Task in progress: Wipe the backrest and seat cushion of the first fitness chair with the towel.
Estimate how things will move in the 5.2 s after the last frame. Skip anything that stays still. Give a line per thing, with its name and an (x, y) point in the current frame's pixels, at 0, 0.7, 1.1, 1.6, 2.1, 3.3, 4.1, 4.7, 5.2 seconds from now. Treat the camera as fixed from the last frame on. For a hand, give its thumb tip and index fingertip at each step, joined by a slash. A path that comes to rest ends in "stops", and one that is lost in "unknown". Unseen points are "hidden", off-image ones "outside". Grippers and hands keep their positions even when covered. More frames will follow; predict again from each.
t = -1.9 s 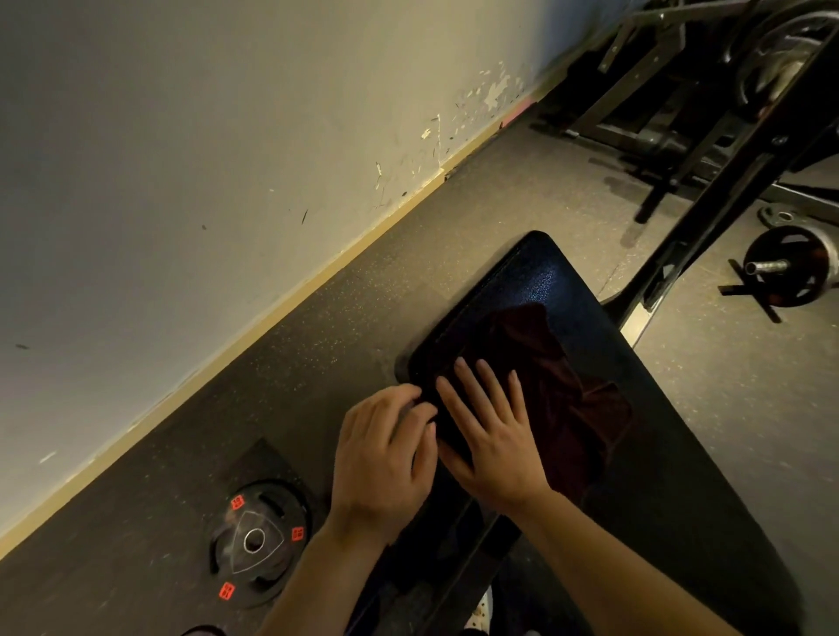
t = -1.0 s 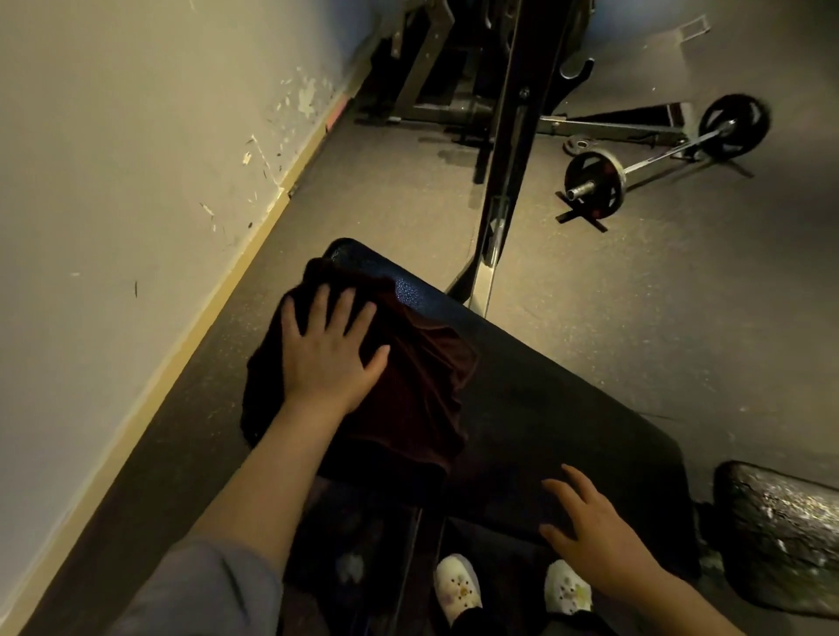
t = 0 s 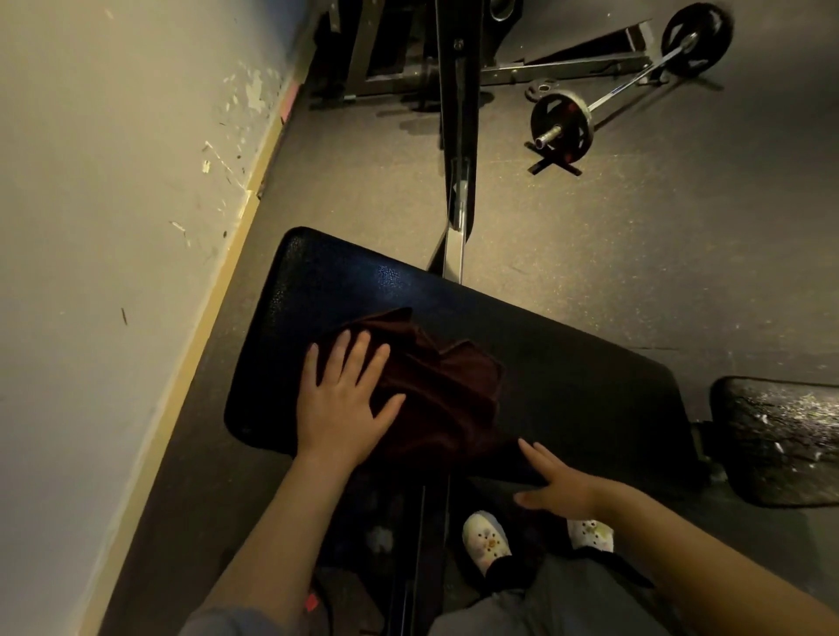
dark reddish-brown towel: (413, 391) (465, 377) (430, 401) (472, 397) (521, 435) outside outside outside outside
left hand: (398, 395)/(377, 355) (496, 392)/(486, 341) (427, 421)/(406, 373) (517, 469)/(502, 385) (528, 501)/(549, 453) outside outside outside outside
right hand: (514, 500)/(515, 440) (530, 513)/(517, 445) (535, 530)/(524, 446) (541, 513)/(527, 448) (621, 580)/(622, 544) outside outside outside outside

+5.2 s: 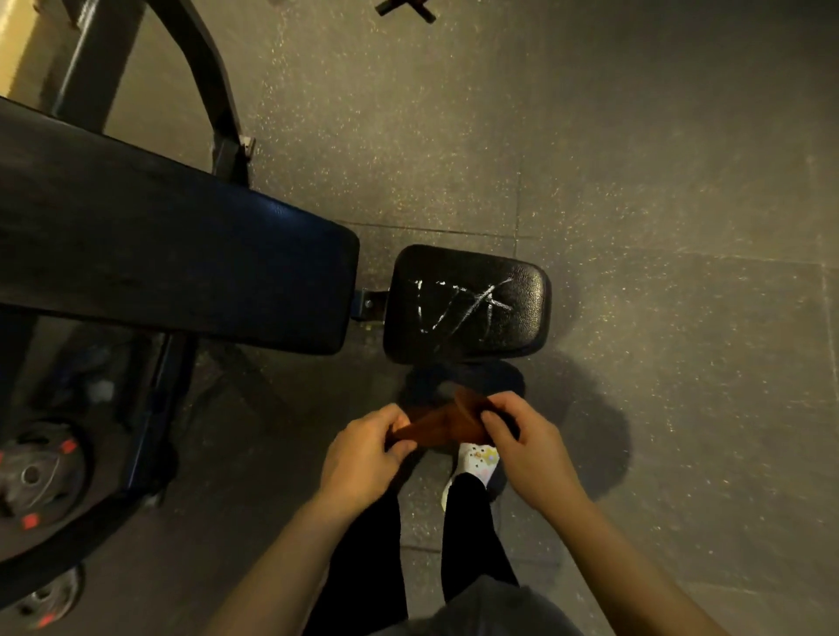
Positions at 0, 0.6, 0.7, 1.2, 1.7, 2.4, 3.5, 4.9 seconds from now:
dark reddish-brown towel: (448, 420) (409, 324) (411, 322) (417, 316) (419, 311) (420, 312) (429, 269) (423, 315)
left hand: (414, 443)/(408, 442) (396, 317)/(383, 300) (407, 331)/(395, 312) (431, 305)/(416, 283) (433, 305)/(422, 280) (440, 304)/(431, 280) (446, 254)/(447, 230) (459, 334)/(460, 282)
right hand: (480, 413)/(472, 413) (440, 340)/(436, 333) (442, 349)/(442, 344) (479, 313)/(485, 291) (479, 319)/(480, 292) (478, 319)/(482, 291) (482, 309)/(499, 278) (494, 309)/(510, 283)

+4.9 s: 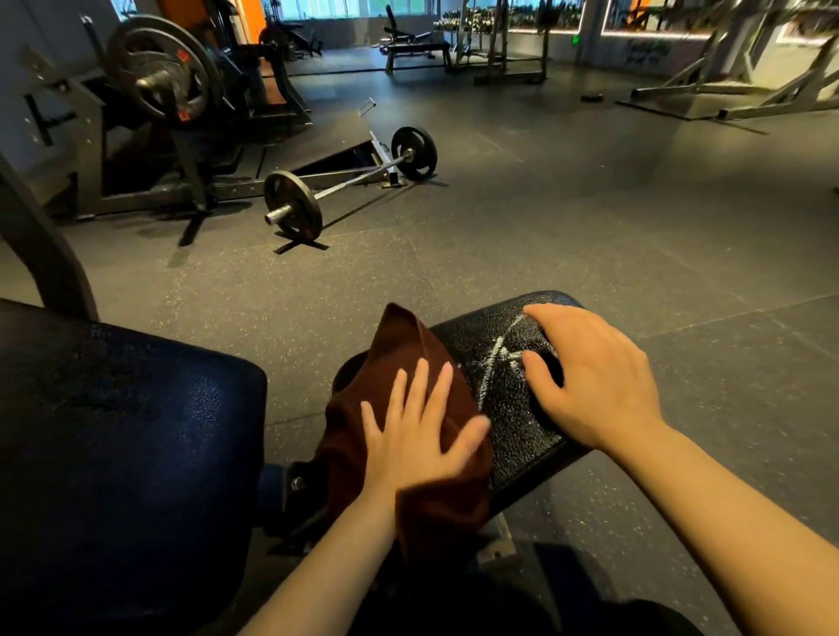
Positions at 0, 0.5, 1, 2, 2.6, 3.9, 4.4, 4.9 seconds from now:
dark reddish-brown towel: (406, 426) (410, 460) (437, 428) (428, 432) (410, 399) (502, 383) (489, 399) (469, 418)
left hand: (492, 419)/(447, 355) (431, 388)/(415, 352) (511, 422)/(496, 359) (472, 400)/(459, 348) (453, 324)/(444, 311) (571, 346)/(600, 301) (549, 383)/(552, 329) (561, 405)/(558, 345)
right hand: (529, 351)/(528, 310) (526, 348)/(523, 309) (552, 337)/(548, 303) (553, 341)/(552, 319) (529, 378)/(529, 351) (546, 370)/(555, 326) (551, 369)/(559, 329) (552, 352)/(552, 323)

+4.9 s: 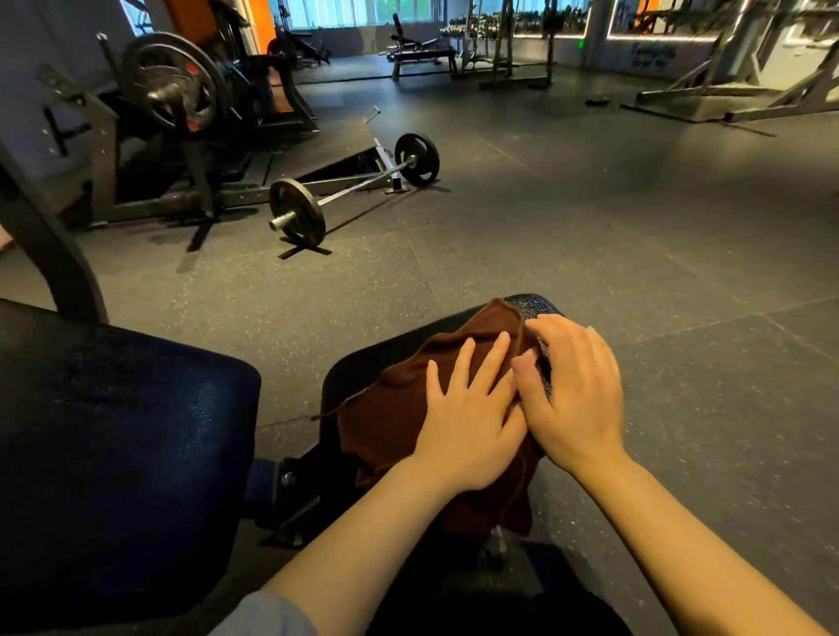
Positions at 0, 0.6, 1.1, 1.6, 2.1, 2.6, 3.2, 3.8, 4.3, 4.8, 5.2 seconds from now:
dark reddish-brown towel: (446, 413) (484, 386) (486, 392) (510, 379) (521, 386) (523, 386) (535, 392) (521, 388) (523, 416) (505, 419) (490, 444)
left hand: (529, 401)/(532, 345) (553, 331)/(555, 301) (408, 439)/(391, 405) (450, 461)/(422, 415) (469, 479)/(433, 423) (469, 473)/(432, 419) (469, 474)/(427, 422) (469, 475)/(431, 423) (440, 469)/(415, 422) (506, 465)/(483, 386) (462, 512)/(446, 427)
right hand: (520, 351)/(525, 324) (554, 345)/(542, 307) (424, 417)/(423, 363) (525, 367)/(507, 337) (506, 420)/(513, 379) (495, 351)/(518, 307) (501, 369)/(548, 319) (501, 324)/(546, 284) (452, 464)/(470, 409) (539, 380)/(540, 358) (460, 482)/(470, 425)

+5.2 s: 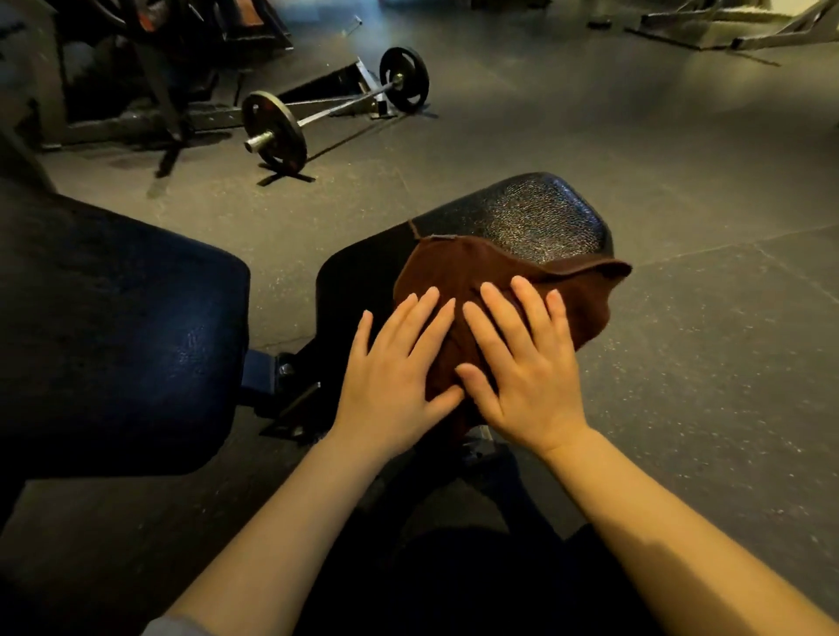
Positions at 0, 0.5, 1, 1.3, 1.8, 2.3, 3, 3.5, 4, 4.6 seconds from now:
dark reddish-brown towel: (492, 315) (414, 375) (400, 373) (436, 365) (432, 344) (398, 352) (389, 344) (391, 334) (458, 292) (460, 294)
left hand: (462, 381)/(446, 303) (200, 415)/(183, 385) (160, 393)/(149, 363) (149, 395)/(143, 369) (161, 388)/(158, 367) (151, 390)/(151, 370) (162, 396)/(160, 373) (157, 393)/(151, 376) (277, 392)/(275, 372) (434, 254)/(418, 221)
right hand: (462, 350)/(472, 298) (398, 405)/(383, 353) (346, 425)/(356, 369) (417, 390)/(421, 329) (363, 417)/(390, 350) (309, 401)/(313, 318) (306, 310)/(317, 263) (352, 296)/(353, 260) (443, 237)/(461, 194) (438, 214)/(447, 184)

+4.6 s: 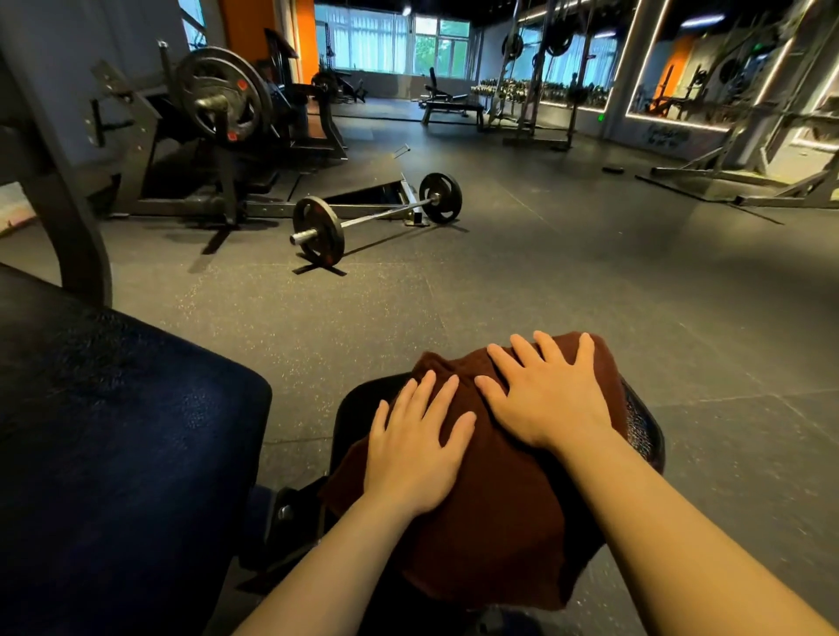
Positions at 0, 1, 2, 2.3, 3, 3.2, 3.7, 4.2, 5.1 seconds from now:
dark reddish-brown towel: (492, 459) (495, 423) (485, 404) (488, 409) (428, 409) (425, 413) (528, 391) (524, 382) (529, 390)
left hand: (469, 413)/(455, 371) (458, 418)/(451, 381) (454, 414)/(446, 384) (453, 416)/(447, 381) (395, 392)/(400, 386) (390, 385)/(389, 399) (534, 365)/(524, 373) (533, 360)/(520, 373) (522, 389)/(501, 363)
right hand: (477, 372)/(487, 337) (472, 382)/(485, 370) (472, 375)/(489, 379) (475, 376)/(488, 376) (409, 370)/(429, 391) (410, 363)/(428, 385) (560, 360)/(563, 359) (563, 361)/(564, 353) (561, 370)/(568, 349)

